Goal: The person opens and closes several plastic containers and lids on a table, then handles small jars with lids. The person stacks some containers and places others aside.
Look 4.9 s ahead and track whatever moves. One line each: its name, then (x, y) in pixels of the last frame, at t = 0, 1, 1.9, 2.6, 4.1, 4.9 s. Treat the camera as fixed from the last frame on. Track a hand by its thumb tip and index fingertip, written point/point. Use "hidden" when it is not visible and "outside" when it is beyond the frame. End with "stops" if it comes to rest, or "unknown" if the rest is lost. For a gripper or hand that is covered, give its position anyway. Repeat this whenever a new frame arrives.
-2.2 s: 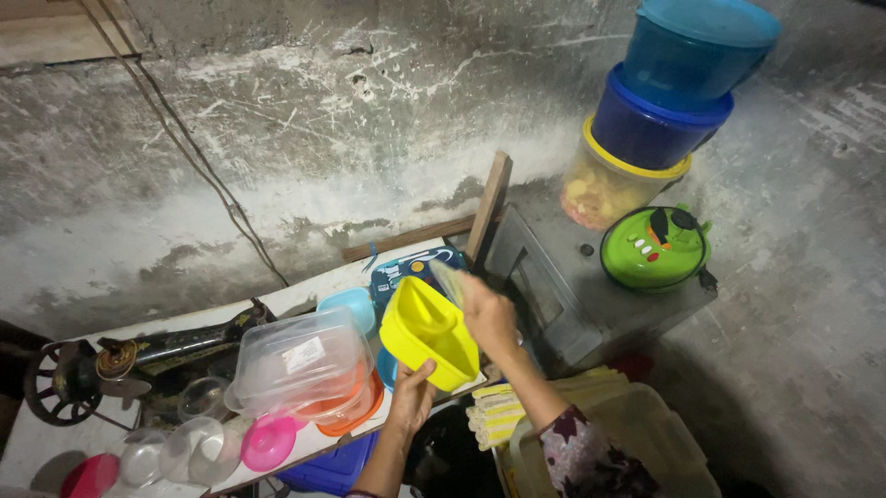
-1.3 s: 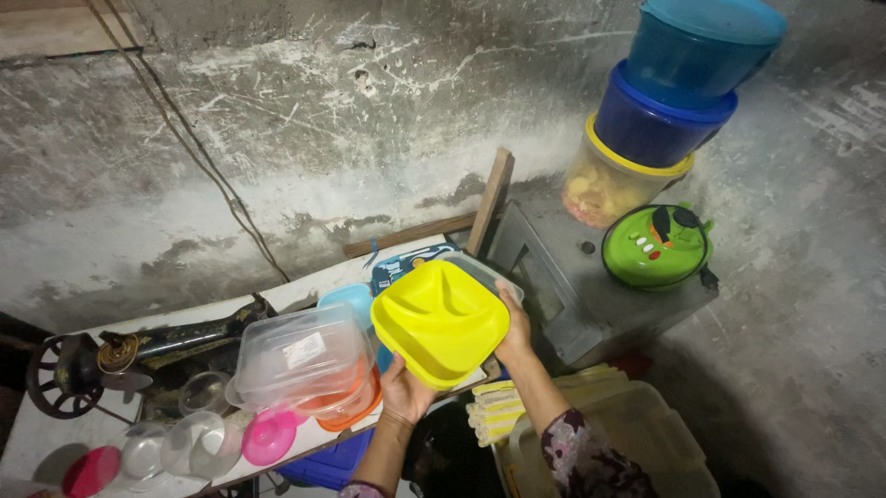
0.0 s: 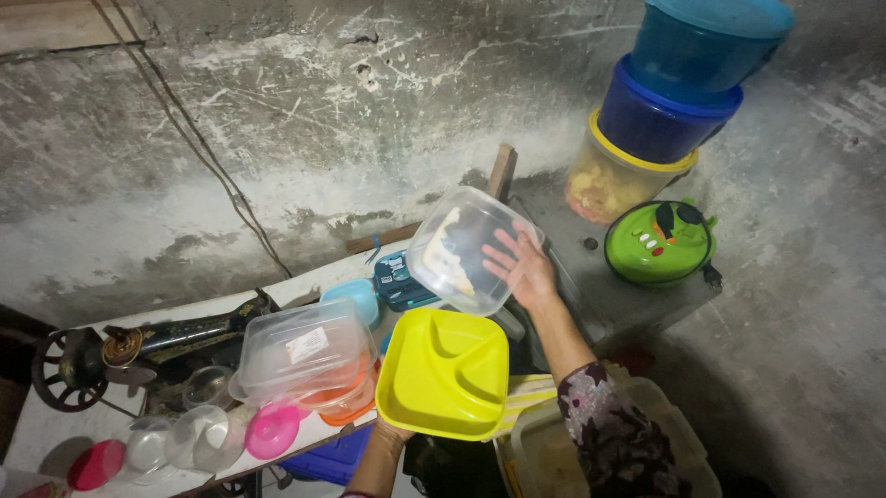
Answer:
yellow divided container: (443, 373) (443, 355) (456, 340) (482, 310) (450, 320) (434, 334)
clear square lid: (471, 250) (499, 281) (500, 300) (483, 362) (457, 372) (450, 381)
left hand: (377, 355)/(424, 337) (382, 348)/(414, 330) (394, 335)/(424, 324) (405, 337)/(414, 333) (429, 386)/(423, 371) (398, 362)/(403, 362)
right hand: (525, 235)/(515, 224) (543, 268)/(539, 258) (493, 303)/(475, 307) (530, 294)/(510, 287) (494, 297)/(477, 295) (466, 297)/(454, 299)

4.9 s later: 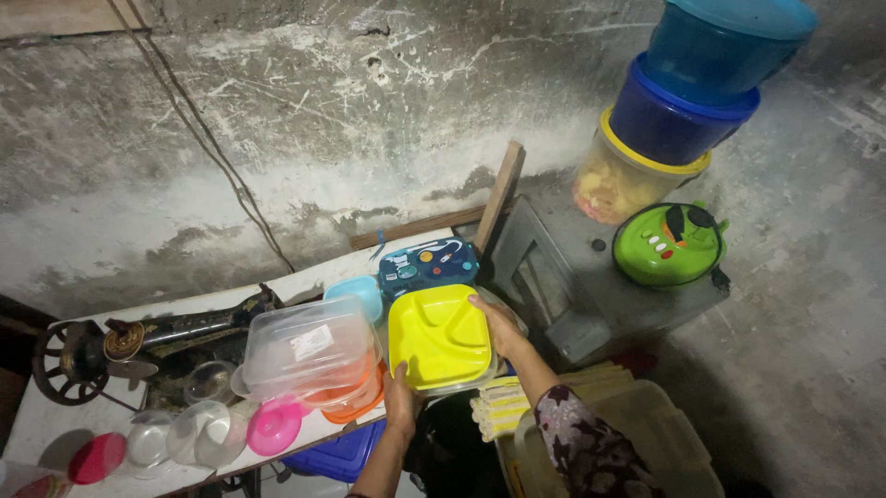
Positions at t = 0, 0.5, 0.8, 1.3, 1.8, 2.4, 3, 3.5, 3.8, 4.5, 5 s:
yellow divided container: (439, 336) (432, 336) (430, 334) (428, 333) (427, 341) (442, 362) stops
dark blue lunch box base with white insert: (428, 281) (428, 281) (428, 281) (428, 281) (428, 281) (430, 242) (425, 228) (425, 226) (426, 226) (432, 209) (441, 267)
space-print lunch box lid: (428, 261) (428, 261) (428, 261) (428, 261) (428, 261) (428, 257) (427, 258) (427, 257) (428, 255) (437, 232) (444, 279)
left hand: (402, 364)/(406, 363) (407, 369)/(394, 357) (420, 371)/(380, 366) (455, 367)/(418, 337) (449, 344)/(425, 321) (422, 281)/(392, 271) (416, 277)/(388, 279) (411, 272)/(390, 279) (411, 272)/(389, 272) (391, 263)/(375, 261) (393, 307)/(396, 303)
right hand: (472, 299)/(460, 301) (464, 295)/(456, 300) (461, 301)/(456, 304) (460, 299)/(458, 300) (465, 297)/(458, 303) (469, 260)/(487, 260) (461, 261)/(465, 266) (462, 260)/(473, 257) (465, 258)/(474, 257) (485, 229)/(484, 232) (496, 270)/(496, 269)

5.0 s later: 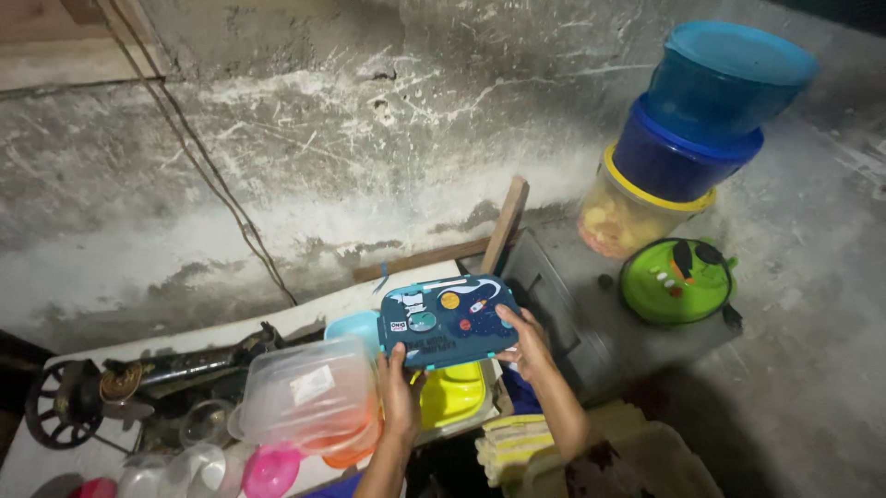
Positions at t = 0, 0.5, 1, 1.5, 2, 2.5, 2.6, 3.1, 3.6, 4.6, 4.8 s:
dark blue lunch box base with white insert: (448, 333) (449, 372) (442, 376) (446, 375) (444, 372) (454, 373) (457, 372) (461, 361) (461, 361) (471, 372) (471, 373)
space-print lunch box lid: (448, 320) (449, 359) (442, 362) (446, 361) (444, 359) (454, 356) (457, 351) (458, 330) (457, 329) (463, 339) (464, 338)
left hand: (397, 348)/(400, 343) (391, 381)/(398, 375) (379, 387)/(391, 375) (387, 387)/(401, 373) (385, 383)/(401, 371) (394, 382)/(397, 365) (387, 375)/(406, 360) (412, 374)/(410, 354) (434, 374)/(406, 352) (450, 381)/(450, 362) (454, 376)/(447, 356)
right hand: (500, 310)/(500, 307) (507, 347)/(500, 338) (510, 336)/(499, 333) (508, 334)/(516, 317) (503, 337)/(513, 313) (508, 343)/(504, 336) (509, 340)/(503, 338) (525, 317)/(508, 329) (523, 317)/(501, 335) (524, 324)/(502, 337) (525, 325)/(509, 334)

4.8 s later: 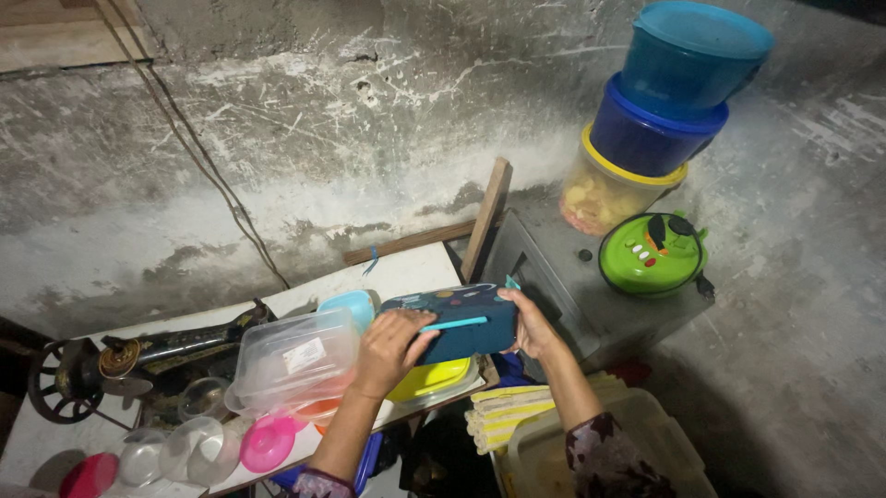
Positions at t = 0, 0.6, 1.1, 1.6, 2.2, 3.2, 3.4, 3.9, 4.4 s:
dark blue lunch box base with white insert: (454, 333) (453, 335) (449, 326) (427, 311) (445, 303) (446, 303) (448, 305) (446, 309) (434, 311)
space-print lunch box lid: (446, 300) (449, 299) (440, 294) (419, 291) (442, 284) (443, 285) (445, 283) (443, 288) (433, 297)
left hand: (437, 333)/(430, 315) (381, 301)/(386, 284) (388, 306)/(397, 307) (398, 317)/(389, 311) (426, 333)/(403, 327) (429, 334)/(409, 328) (429, 327)/(411, 313) (403, 316)/(391, 310) (413, 309)/(419, 310)
right hand: (505, 291)/(492, 303) (509, 291)/(490, 298) (504, 267)/(476, 282) (473, 287)/(455, 291) (465, 292)/(465, 283) (463, 299)/(465, 282) (465, 297)/(466, 283) (477, 292)/(461, 292) (494, 281)/(465, 282)

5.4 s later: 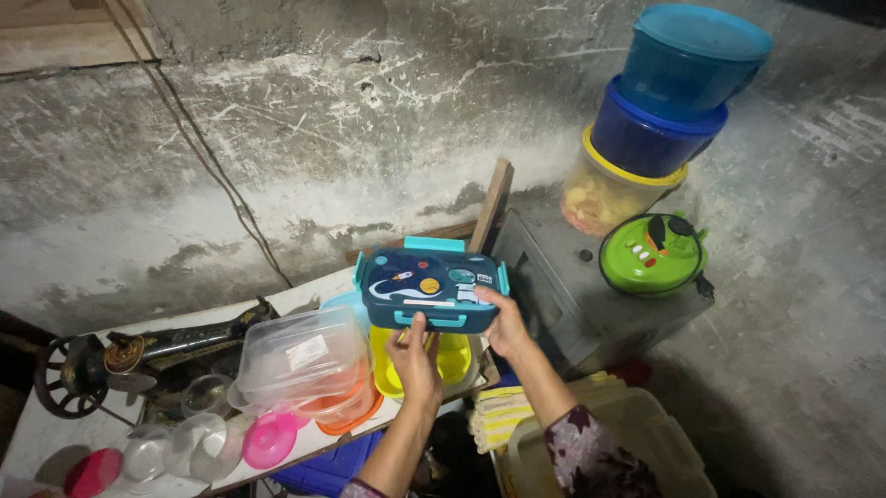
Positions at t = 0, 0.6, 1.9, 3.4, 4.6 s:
dark blue lunch box base with white insert: (432, 304) (437, 300) (432, 308) (416, 329) (409, 327)
space-print lunch box lid: (432, 281) (437, 279) (431, 289) (417, 300) (432, 288)
left hand: (418, 322)/(404, 326) (420, 320)/(403, 319) (403, 322)/(380, 319) (402, 342)/(409, 314) (388, 338)/(393, 316)
right hand: (480, 292)/(469, 288) (482, 293)/(482, 274) (471, 303)/(479, 278) (475, 314)/(477, 285) (465, 322)/(453, 297)

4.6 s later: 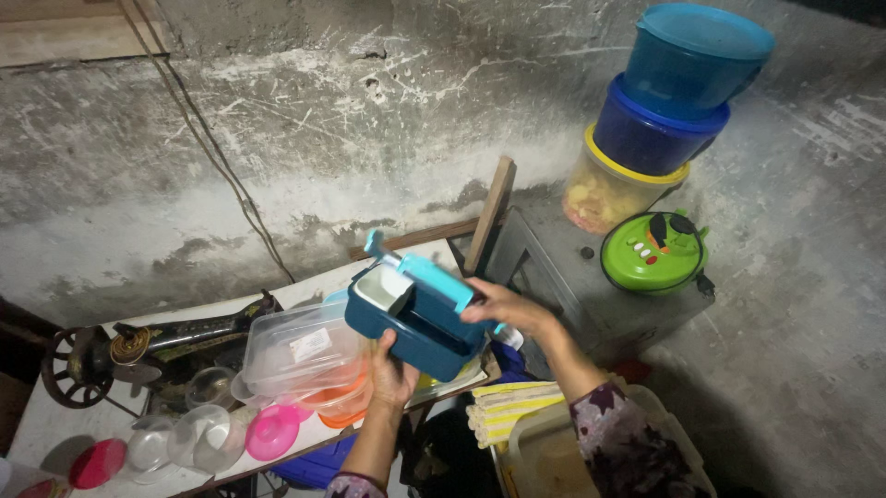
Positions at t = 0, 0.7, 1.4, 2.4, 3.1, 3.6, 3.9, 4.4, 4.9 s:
dark blue lunch box base with white insert: (411, 322) (379, 318) (347, 308) (340, 311) (347, 310) (363, 313) (381, 314) (414, 308) (432, 303)
space-print lunch box lid: (435, 282) (489, 262) (442, 293) (434, 328) (434, 331) (443, 340) (447, 364) stops
left hand: (391, 333)/(396, 311) (329, 327)/(369, 300) (299, 325)/(334, 294) (295, 326)/(331, 296) (301, 326)/(336, 297) (314, 325)/(356, 299) (339, 331)/(363, 305) (395, 341)/(401, 311) (363, 315)/(398, 304)
right hand: (468, 317)/(455, 292) (537, 266)/(473, 284) (453, 351)/(471, 292) (429, 383)/(448, 314) (426, 386)/(446, 313) (438, 371)/(455, 296) (454, 301)/(463, 263) (424, 356)/(422, 341) (455, 358)/(447, 331)

